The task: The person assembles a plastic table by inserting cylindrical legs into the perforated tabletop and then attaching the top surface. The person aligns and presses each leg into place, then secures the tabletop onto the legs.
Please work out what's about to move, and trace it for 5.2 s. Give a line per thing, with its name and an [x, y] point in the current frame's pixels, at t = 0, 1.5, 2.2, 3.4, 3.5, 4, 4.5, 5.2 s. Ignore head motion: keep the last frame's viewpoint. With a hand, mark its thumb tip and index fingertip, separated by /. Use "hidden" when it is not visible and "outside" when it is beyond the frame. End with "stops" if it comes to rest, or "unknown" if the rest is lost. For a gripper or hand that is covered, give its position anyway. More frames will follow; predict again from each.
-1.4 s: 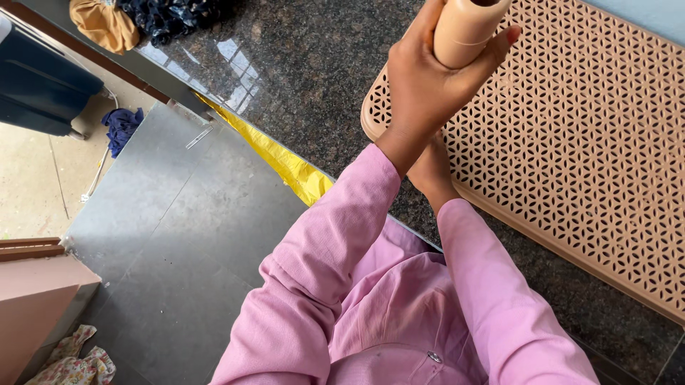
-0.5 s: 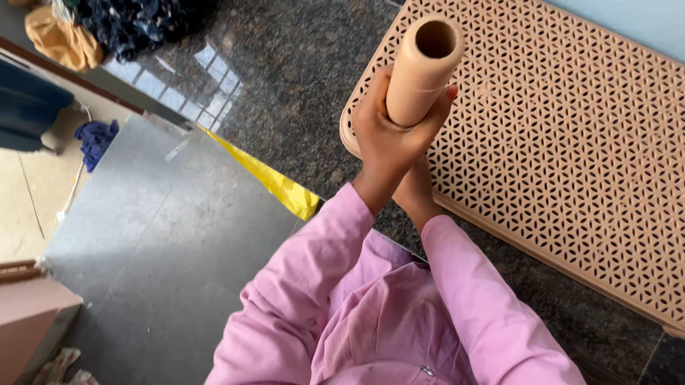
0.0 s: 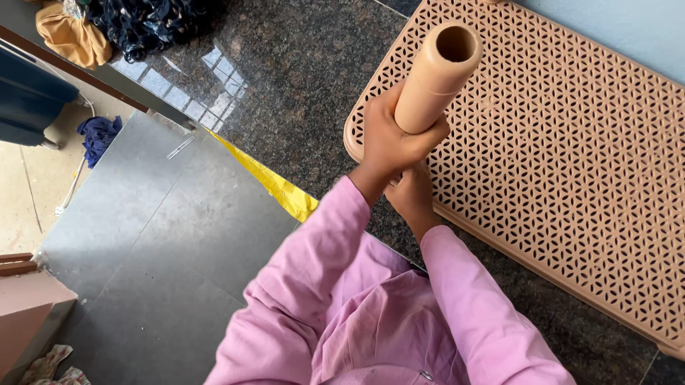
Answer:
beige plastic tube leg: [420, 107] [412, 101] [413, 93] [420, 107] [410, 107] [410, 109] [400, 127] [401, 119]
left hand: [441, 121]/[434, 100] [420, 133]/[416, 122] [449, 117]/[424, 81] [425, 159]/[423, 111] [409, 148]/[399, 105] [399, 165]/[389, 126] [387, 147]/[381, 127] [392, 146]/[386, 128]
right hand: [383, 172]/[395, 156] [378, 170]/[391, 146] [375, 157]/[396, 131] [371, 157]/[379, 143] [375, 153]/[384, 144] [376, 151]/[375, 124] [367, 130]/[378, 130] [365, 134]/[375, 134]

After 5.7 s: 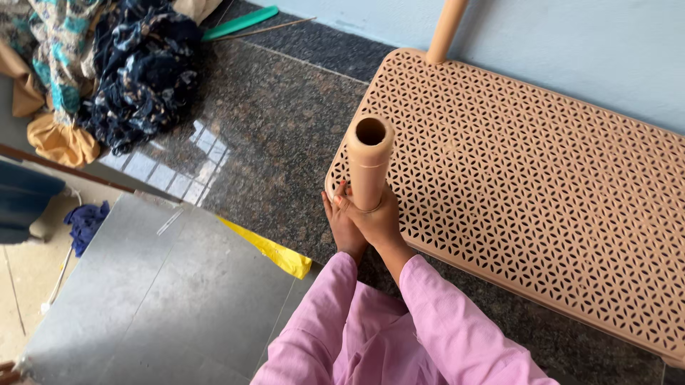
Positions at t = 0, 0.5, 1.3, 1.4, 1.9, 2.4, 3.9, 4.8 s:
beige plastic tube leg: [367, 182] [363, 181] [343, 187] stops
left hand: [365, 202]/[361, 188] [376, 209]/[361, 186] [374, 218]/[340, 200] [377, 220]/[333, 206] [406, 238]/[372, 220] [453, 247]/[445, 218] [516, 262]/[513, 234] [514, 267]/[510, 238]
right hand: [339, 199]/[351, 191] [346, 208]/[352, 199] [365, 223]/[382, 192] [376, 224]/[392, 194] [409, 234]/[425, 204] [460, 251]/[479, 222] [519, 268]/[545, 243] [520, 277]/[544, 248]

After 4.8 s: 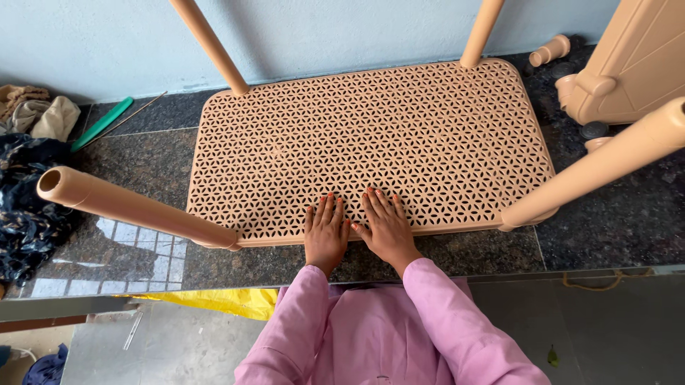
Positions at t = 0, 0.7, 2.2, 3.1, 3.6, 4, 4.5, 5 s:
beige plastic tube leg: [599, 168] [599, 168] [586, 178] [594, 172] [606, 171] [592, 165] stops
left hand: [348, 219]/[339, 198] [389, 218]/[374, 194] [543, 229]/[531, 187] [552, 222]/[551, 209] [554, 220]/[559, 203] [556, 244]/[544, 204] [583, 243]/[582, 202] [552, 254]/[558, 216]
right hand: [353, 225]/[366, 193] [393, 226]/[409, 193] [519, 230]/[542, 221] [501, 226]/[530, 201] [499, 226]/[532, 200] [526, 230]/[542, 204] [525, 227]/[555, 201] [515, 228]/[542, 204]

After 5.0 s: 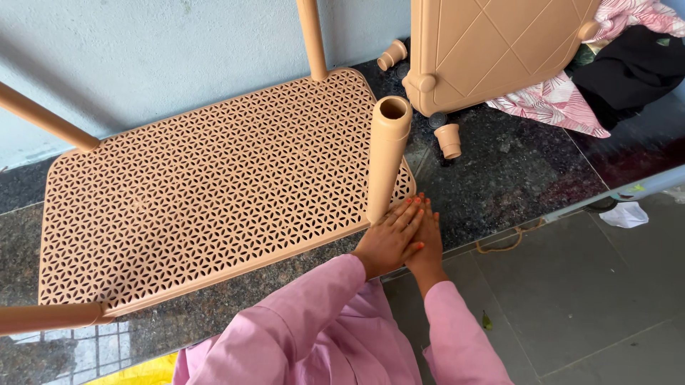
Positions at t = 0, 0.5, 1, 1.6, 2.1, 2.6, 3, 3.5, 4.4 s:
beige diamond-patterned tabletop: [498, 49] [498, 49] [498, 49] [498, 49] [498, 49] [498, 49] [498, 49] [498, 49] outside
left hand: [422, 245]/[420, 208] [413, 249]/[410, 212] [430, 237]/[418, 196] [475, 178]/[462, 135] [482, 142]/[492, 101] [485, 113]/[490, 83] [463, 75]/[489, 28] outside outside
right hand: [399, 225]/[416, 198] [378, 234]/[387, 206] [390, 231]/[406, 201] [431, 182]/[455, 151] [434, 156]/[460, 129] [446, 113]/[487, 80] [441, 92]/[480, 66] [433, 88]/[487, 60] [430, 68]/[488, 32]

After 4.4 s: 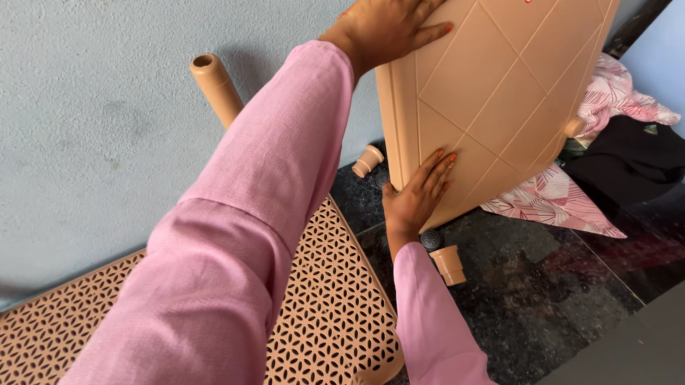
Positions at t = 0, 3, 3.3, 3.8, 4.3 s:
right hand: [385, 183]/[442, 151] outside outside outside outside

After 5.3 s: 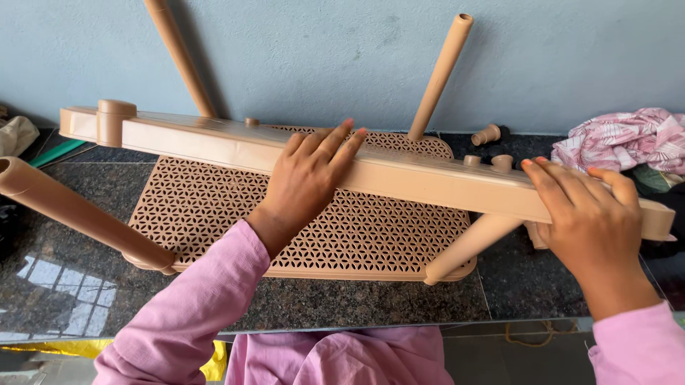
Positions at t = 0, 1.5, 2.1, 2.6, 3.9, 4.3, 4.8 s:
beige plastic tube leg: [471, 244] [471, 244] [471, 244] [471, 244] [467, 207] [464, 206] [462, 203]
beige diamond-patterned tabletop: [359, 160] [267, 51] [281, 32] [281, 32] [305, 43] [317, 45] [313, 42]
left hand: [333, 161]/[356, 131] [240, 85]/[246, 79] [259, 97]/[266, 91] [252, 102]/[261, 98] [475, 160]/[521, 104] [482, 158]/[531, 105] [484, 147]/[529, 104]
right hand: [549, 192]/[533, 170] [471, 108]/[457, 101] [473, 133]/[455, 125] [444, 166]/[498, 133] [463, 163]/[497, 151] [463, 164]/[494, 154] [459, 165]/[482, 155]

